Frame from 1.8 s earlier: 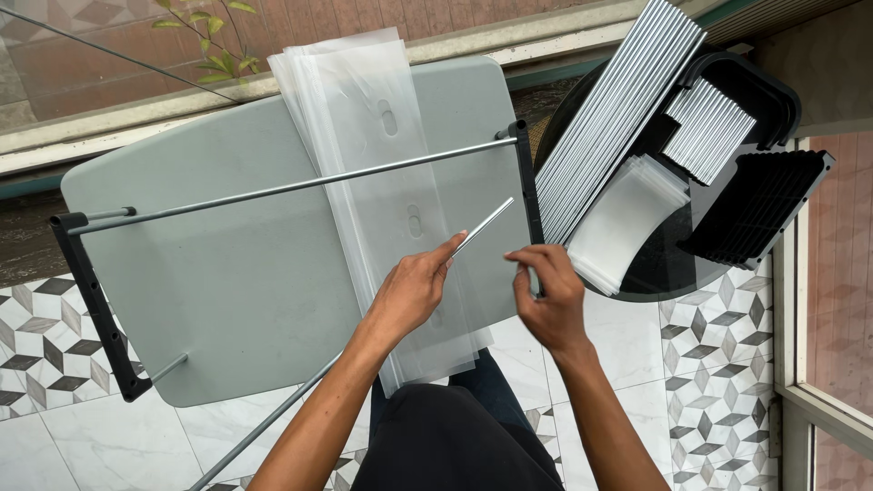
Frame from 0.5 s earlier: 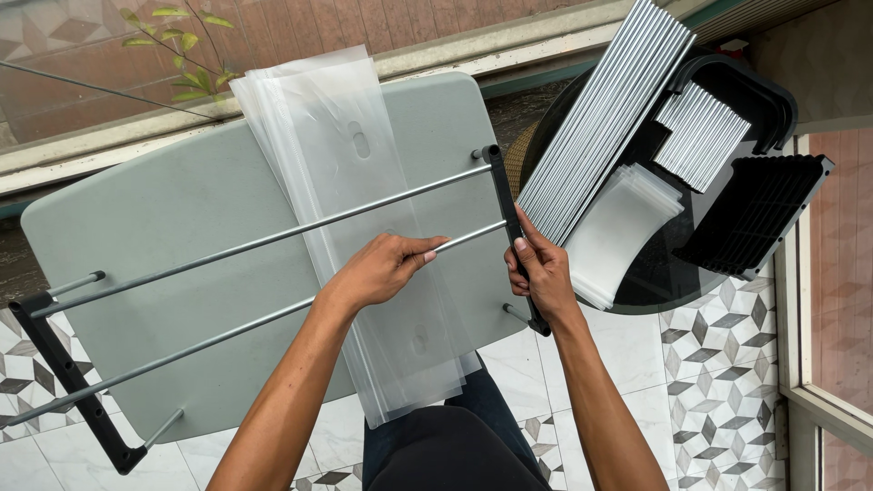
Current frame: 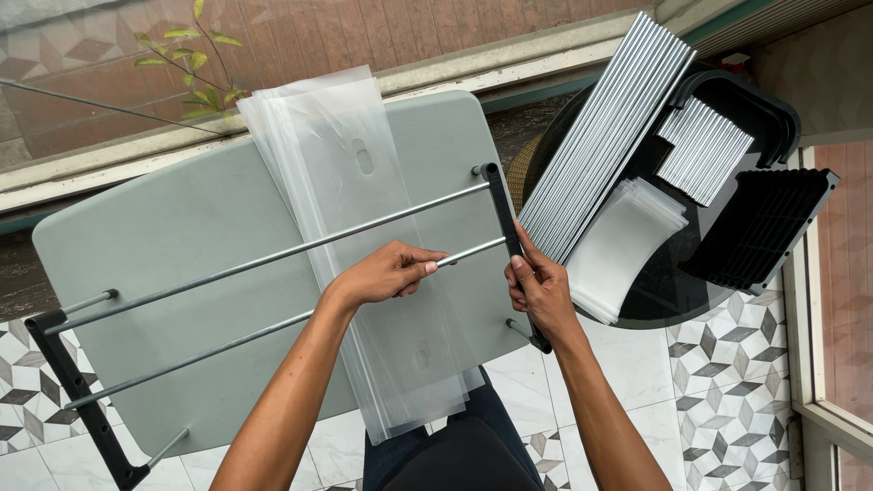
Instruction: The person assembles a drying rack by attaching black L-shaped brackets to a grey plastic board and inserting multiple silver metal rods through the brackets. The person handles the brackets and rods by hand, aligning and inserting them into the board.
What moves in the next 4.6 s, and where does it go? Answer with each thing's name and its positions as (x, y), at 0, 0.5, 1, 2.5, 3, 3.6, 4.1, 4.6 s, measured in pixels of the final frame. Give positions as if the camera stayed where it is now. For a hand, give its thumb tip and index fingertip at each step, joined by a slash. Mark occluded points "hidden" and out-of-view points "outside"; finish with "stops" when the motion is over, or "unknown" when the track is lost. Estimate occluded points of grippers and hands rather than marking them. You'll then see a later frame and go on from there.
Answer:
silver metal rod: (286, 323) (285, 319) (283, 323) (245, 322) (255, 317) (258, 318) (260, 316) (277, 309)
black plastic bracket: (514, 250) (511, 249) (505, 251) (180, 358) stops
black plastic bracket: (82, 400) (82, 400) (82, 400) outside outside outside outside outside
left hand: (434, 264)/(445, 258) (459, 263)/(464, 249) (461, 258)/(466, 252) (102, 350)/(76, 322) (98, 344)/(120, 323) (100, 335)/(127, 325) (93, 339)/(119, 322) (100, 329)/(125, 316)
right hand: (512, 255)/(513, 221) (510, 255)/(509, 218) (504, 256)/(505, 219) (146, 339)/(118, 332) (158, 335)/(125, 329) (154, 337)/(129, 330) (157, 340)/(127, 333) (170, 343)/(141, 337)

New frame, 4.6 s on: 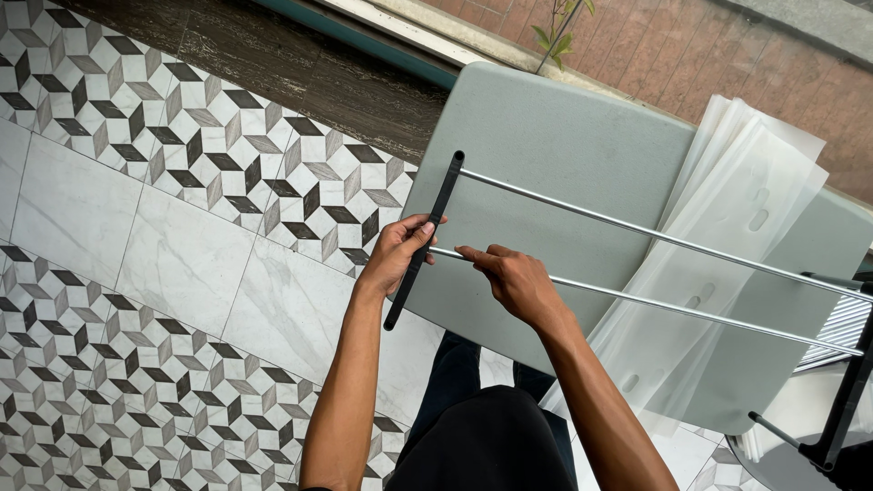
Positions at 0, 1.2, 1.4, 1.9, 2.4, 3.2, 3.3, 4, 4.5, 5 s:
silver metal rod: (644, 301) (648, 293) (652, 292) (647, 288) (644, 285) (643, 290) (644, 291) (644, 294) (646, 286) (641, 242)
black plastic bracket: (424, 241) (428, 232) (428, 233) (424, 237) (426, 235) (425, 235) (426, 234) (425, 233) (434, 233) (418, 225)
left hand: (433, 225)/(445, 220) (435, 219)/(440, 229) (438, 216)/(440, 240) (433, 214)/(436, 233) (433, 209)/(434, 232) (439, 208)/(436, 229) (438, 207)/(436, 227) (437, 200)/(439, 176) (440, 195)/(447, 173) (427, 205)/(412, 171)
right hand: (483, 269)/(459, 249) (498, 248)/(467, 229) (497, 247)/(466, 228) (492, 243)/(465, 224) (498, 242)/(468, 224) (500, 244)/(471, 221) (499, 243)/(471, 222) (493, 239)/(466, 217) (495, 235)/(468, 213) (611, 321)/(613, 295)

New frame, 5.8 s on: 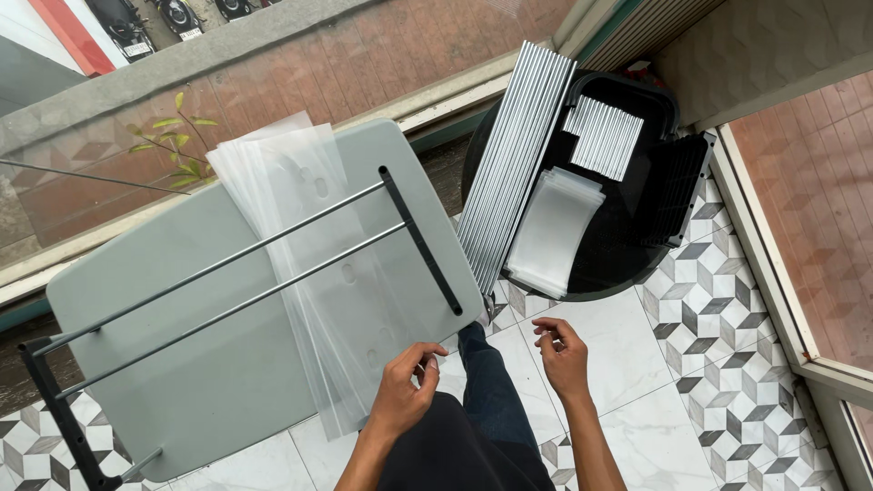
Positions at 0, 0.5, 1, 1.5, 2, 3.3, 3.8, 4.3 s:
silver metal rod: hidden hidden hidden (472, 107) (643, 86) (283, 382) (291, 363) (224, 364)
black plastic bracket: (420, 240) (420, 240) (420, 240) (420, 240) (420, 240) (420, 240) (424, 201) (418, 190)
left hand: (432, 362)/(440, 354) (477, 220)/(470, 208) (446, 219)/(437, 206) (443, 218)/(439, 199) (575, 274)/(573, 253) (384, 287)/(396, 267) (408, 260)/(412, 244) (402, 257)/(407, 245)
right hand: (545, 332)/(535, 322) (555, 331)/(542, 322) (569, 332)/(556, 326) (564, 336)/(550, 329) (594, 275)/(593, 249) (464, 259)/(465, 236) (444, 246)/(447, 214) (443, 245)/(448, 209)

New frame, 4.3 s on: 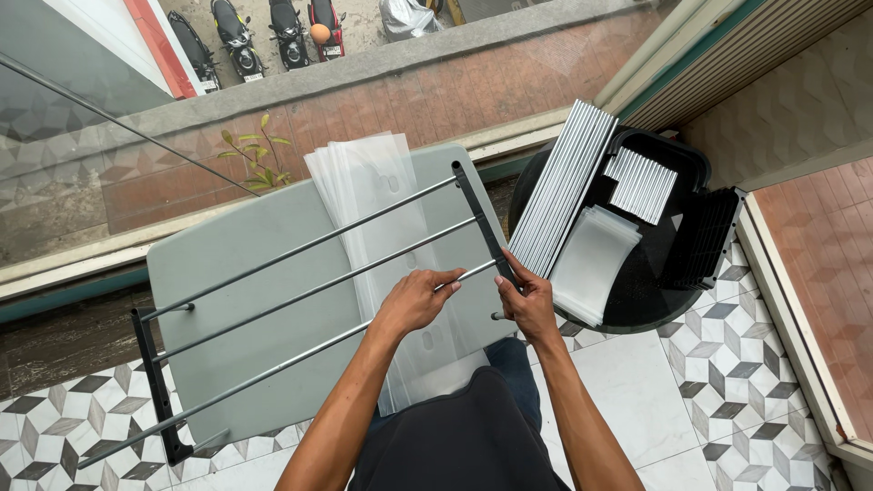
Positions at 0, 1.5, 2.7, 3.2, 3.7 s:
silver metal rod: (293, 361) (350, 348) (343, 363) (354, 369) (359, 371)
black plastic bracket: (486, 229) (488, 292) (404, 347) stops
black plastic bracket: (157, 386) (118, 379) (148, 371) (157, 371) (147, 365)
left hand: (458, 287)/(461, 277) (201, 406)/(190, 376) (201, 380)/(217, 381) (211, 388)/(224, 373) (210, 396)/(200, 369)
right hand: (495, 280)/(500, 250) (522, 328)/(534, 302) (240, 382)/(228, 375) (246, 388)/(240, 381) (248, 387)/(242, 379)

